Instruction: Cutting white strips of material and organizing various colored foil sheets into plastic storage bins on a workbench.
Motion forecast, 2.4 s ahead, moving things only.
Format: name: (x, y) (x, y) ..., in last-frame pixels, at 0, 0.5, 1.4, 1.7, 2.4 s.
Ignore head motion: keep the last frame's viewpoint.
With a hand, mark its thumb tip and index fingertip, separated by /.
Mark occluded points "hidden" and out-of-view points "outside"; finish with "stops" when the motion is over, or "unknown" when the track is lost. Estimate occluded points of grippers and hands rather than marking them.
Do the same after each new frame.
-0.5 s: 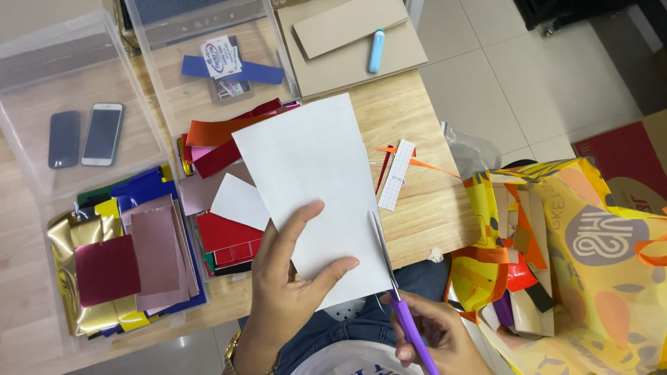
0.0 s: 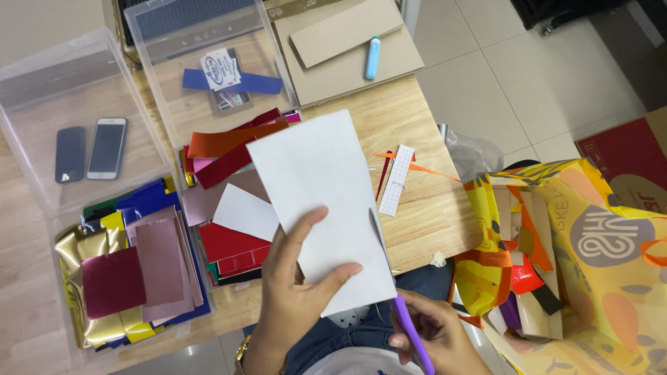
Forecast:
white sheet of material: (323, 211) (342, 229) (355, 240) (373, 249) (383, 260)
purple-handled scissors: (396, 290) (400, 284) (394, 264) (403, 253) (412, 231)
left hand: (356, 266)/(320, 212) (369, 279)/(337, 221) (380, 282)/(353, 221) (393, 290)/(367, 226) (398, 300)/(382, 236)
right hand: (388, 342)/(381, 292) (387, 331)/(381, 288) (390, 310)/(381, 271) (390, 288)/(385, 252) (401, 267)/(397, 237)

